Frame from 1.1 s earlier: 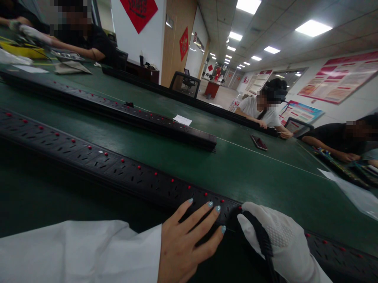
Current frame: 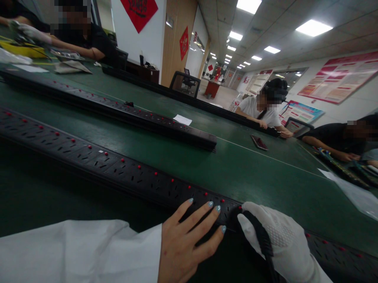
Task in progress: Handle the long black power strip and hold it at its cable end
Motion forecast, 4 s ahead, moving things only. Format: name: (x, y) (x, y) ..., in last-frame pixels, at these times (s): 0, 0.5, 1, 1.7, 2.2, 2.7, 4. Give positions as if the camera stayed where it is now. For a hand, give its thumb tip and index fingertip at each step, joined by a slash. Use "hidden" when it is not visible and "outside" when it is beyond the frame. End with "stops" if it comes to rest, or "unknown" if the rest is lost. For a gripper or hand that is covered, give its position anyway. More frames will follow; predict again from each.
black power plug with cable: (254, 224) (254, 224) (254, 224) (254, 226) (313, 222) (244, 216) (233, 221)
left hand: (207, 247)/(226, 230) (205, 249)/(225, 230) (206, 248)/(226, 230) (201, 255)/(225, 231) (200, 257)/(226, 232) (201, 254)/(225, 231) (199, 252)/(227, 228)
right hand: (245, 216)/(246, 207) (244, 216)/(246, 206) (244, 216)/(246, 206) (244, 216)/(249, 208) (292, 203)/(288, 194) (228, 202)/(230, 208) (224, 205)/(226, 202)

